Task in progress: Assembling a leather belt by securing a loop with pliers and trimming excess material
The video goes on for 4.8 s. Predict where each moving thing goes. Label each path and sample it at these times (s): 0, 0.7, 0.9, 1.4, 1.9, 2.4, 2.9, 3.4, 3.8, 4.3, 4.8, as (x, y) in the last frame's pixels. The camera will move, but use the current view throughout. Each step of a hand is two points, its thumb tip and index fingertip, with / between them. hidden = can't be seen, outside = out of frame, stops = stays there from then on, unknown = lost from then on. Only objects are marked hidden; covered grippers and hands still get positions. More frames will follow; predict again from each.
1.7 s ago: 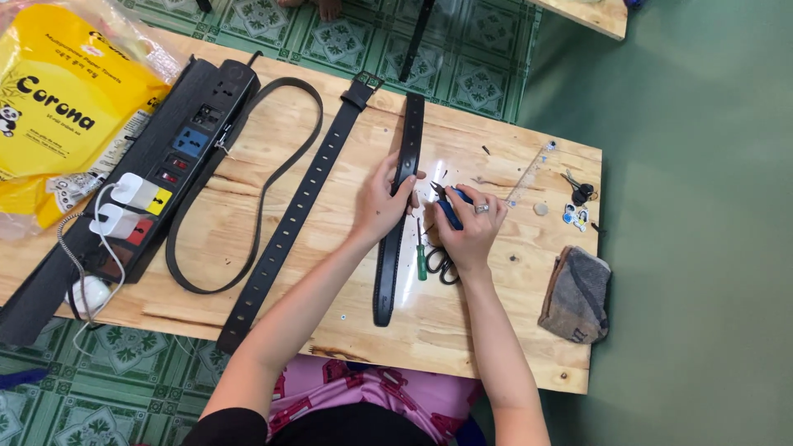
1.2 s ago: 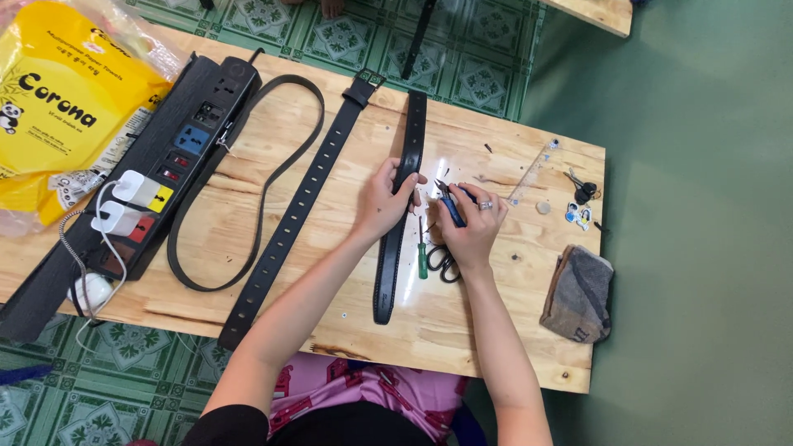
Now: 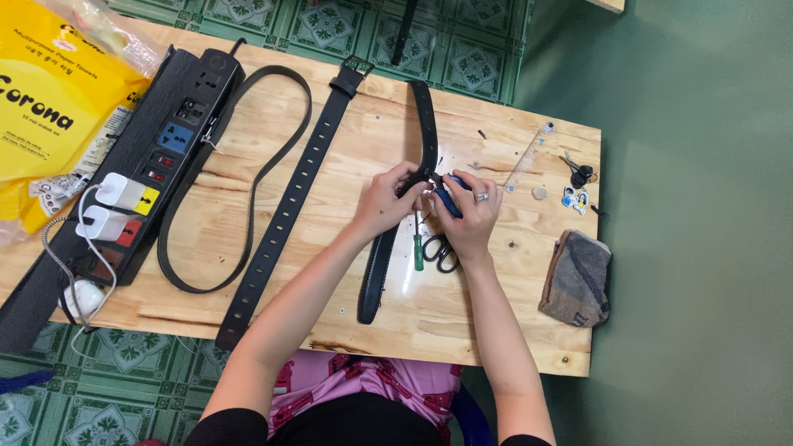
black leather belt with tapered tip: (406, 188) (414, 190) (405, 200) (380, 220) (371, 228) (328, 244) (334, 235) (333, 232) (365, 221) (424, 191) (465, 185)
blue-handled cutting pliers: (446, 192) (450, 195) (475, 191) (484, 187) (486, 216) (476, 228) (475, 231) (474, 231) (476, 232) stops
left hand: (424, 183)/(427, 179) (429, 185)/(432, 182) (417, 178)/(419, 173) (370, 293)/(367, 274) (328, 360)/(325, 347) (264, 404)/(262, 395) (286, 389)/(280, 359) (265, 413)/(238, 412) (320, 362)/(331, 330) (412, 264)/(415, 242) (393, 245)/(395, 243)
right hand: (435, 191)/(445, 178) (440, 190)/(447, 181) (462, 188)/(474, 179) (470, 181)/(489, 172) (470, 212)/(482, 201) (464, 226)/(473, 215) (468, 231)/(474, 217) (468, 231)/(475, 217) (466, 234)/(476, 220) (439, 211)/(413, 210) (453, 206)/(456, 189)

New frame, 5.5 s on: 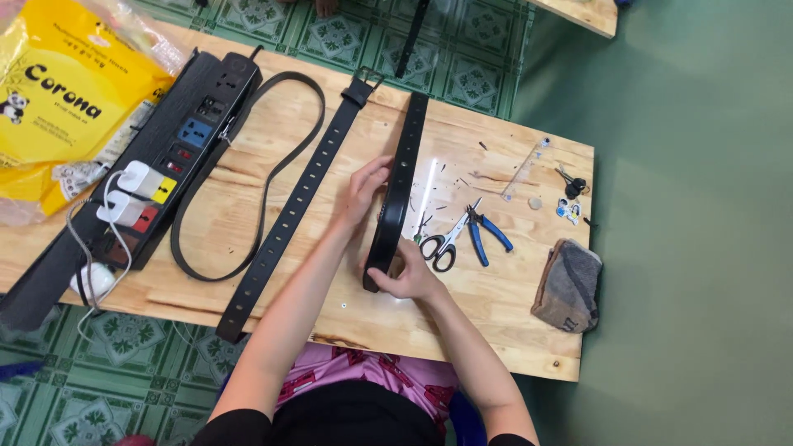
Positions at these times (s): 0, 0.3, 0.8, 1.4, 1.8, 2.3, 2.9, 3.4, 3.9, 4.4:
black leather belt with tapered tip: (400, 188) (398, 184) (400, 191) (419, 202) (420, 199) (418, 199) (402, 183) (391, 182) stops
left hand: (388, 167)/(399, 156) (386, 176)/(381, 136) (414, 210)/(404, 176) (412, 220)/(424, 187) (420, 233)/(426, 183) (404, 206)/(423, 189) (397, 185)/(408, 167) (374, 177)/(399, 160) (395, 175)/(396, 158) (393, 174)/(394, 161)
right hand: (363, 269)/(369, 254) (376, 263)/(376, 266) (383, 258)/(383, 261) (443, 202)/(447, 198) (419, 213)/(433, 196) (417, 219)/(429, 195) (387, 240)/(403, 240) (391, 235)/(404, 236) (406, 233)/(424, 191) (422, 220)/(424, 192)

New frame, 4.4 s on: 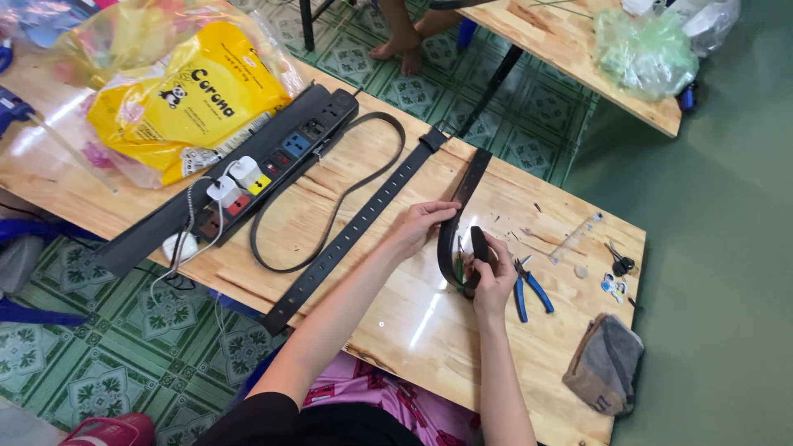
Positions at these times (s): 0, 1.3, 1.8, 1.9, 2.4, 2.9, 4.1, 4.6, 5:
black leather belt with tapered tip: (451, 223) (458, 233) (459, 231) (460, 231) (461, 232) (461, 234) stops
left hand: (456, 214)/(458, 203) (466, 229)/(472, 211) (466, 232)/(471, 194) (468, 234)/(472, 196) (468, 238)/(471, 194) (467, 239)/(470, 193) (465, 244)/(476, 199) (462, 250)/(471, 201) (463, 251)/(474, 201)
right hand: (474, 260)/(481, 235) (468, 258)/(473, 236) (471, 257)/(477, 236) (472, 259)/(477, 237) (472, 258)/(474, 238) (471, 260)/(470, 241) (477, 260)/(469, 246) (467, 258)/(464, 241) (466, 261)/(462, 246)

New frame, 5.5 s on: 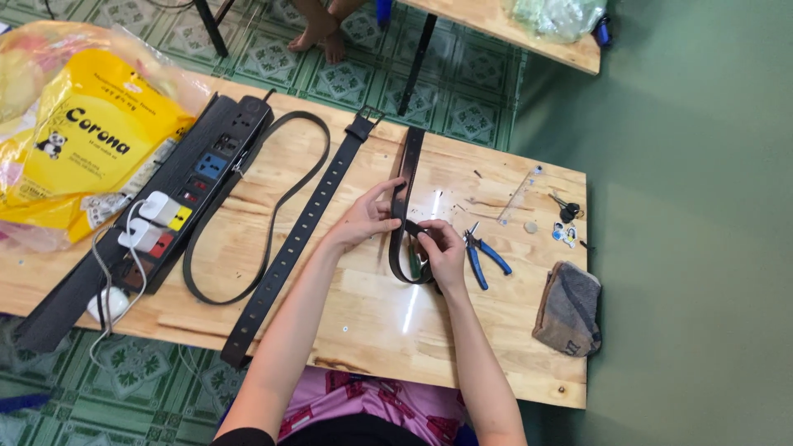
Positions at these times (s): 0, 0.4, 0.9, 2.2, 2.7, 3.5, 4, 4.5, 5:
black leather belt with tapered tip: (399, 216) (403, 215) (404, 214) (405, 213) (403, 212) (403, 213) (401, 209) (391, 207) (381, 209)
left hand: (405, 227)/(405, 176) (411, 231)/(410, 174) (409, 234)/(404, 174) (415, 227)/(414, 177) (412, 222)/(411, 175) (410, 222)/(409, 177) (411, 216)/(410, 175) (395, 200)/(395, 180) (393, 193)/(396, 186)
right hand: (421, 235)/(421, 223) (421, 233)/(419, 220) (418, 235)/(414, 222) (416, 235)/(414, 222) (420, 237)/(418, 223) (416, 239)/(413, 222) (416, 238)/(414, 222) (439, 227)/(456, 198) (384, 284)/(391, 268)

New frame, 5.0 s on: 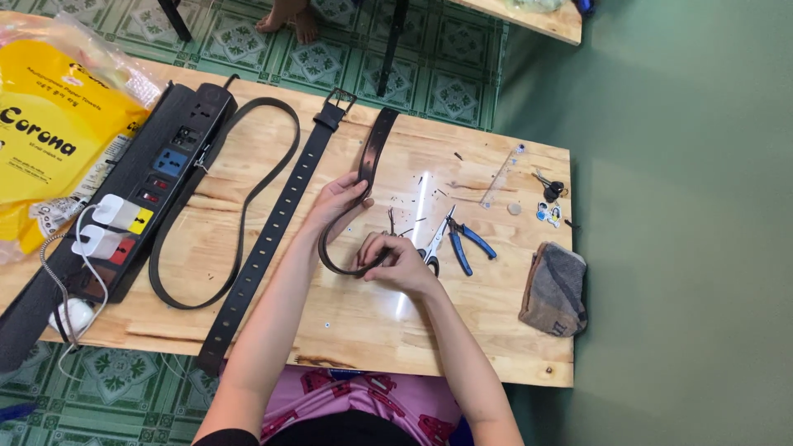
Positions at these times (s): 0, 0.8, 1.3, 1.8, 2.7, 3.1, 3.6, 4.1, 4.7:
black leather belt with tapered tip: (353, 202) (347, 208) (351, 213) (357, 215) (372, 217) (371, 214) (372, 215) (382, 222) (382, 222)
small green-handled screwdriver: (393, 230) (393, 230) (393, 230) (401, 237) (417, 222) (413, 221) (405, 219) (417, 215) (417, 217)
left hand: (367, 184)/(370, 176) (364, 175)/(362, 183) (364, 181)/(362, 182) (369, 185)/(357, 174) (387, 198)/(393, 198) (392, 202)/(398, 197) (395, 205)/(401, 205) (399, 214)/(404, 204) (390, 207)/(395, 197)
right hand: (358, 283)/(365, 265) (341, 307)/(336, 282) (374, 244)/(364, 244) (402, 227)/(402, 224) (409, 222)/(403, 214) (409, 214)/(404, 212) (407, 213)/(404, 210) (413, 215)/(408, 210) (408, 220)/(403, 209)

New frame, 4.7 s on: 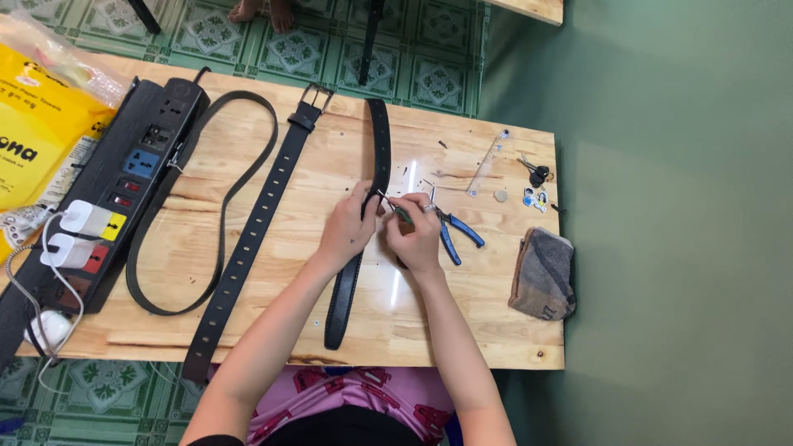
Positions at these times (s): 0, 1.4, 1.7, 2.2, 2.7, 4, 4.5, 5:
left hand: (375, 198)/(380, 187) (380, 203)/(381, 196) (380, 199)/(379, 194) (361, 192)/(366, 176) (362, 185)/(359, 163) (363, 192)/(369, 165) stops
right hand: (394, 210)/(388, 199) (390, 203)/(400, 201) (391, 203)/(400, 190) (405, 211)/(408, 207) (405, 209)/(405, 206) (383, 211)/(385, 208) (393, 210)/(392, 208) (397, 208)/(396, 208)

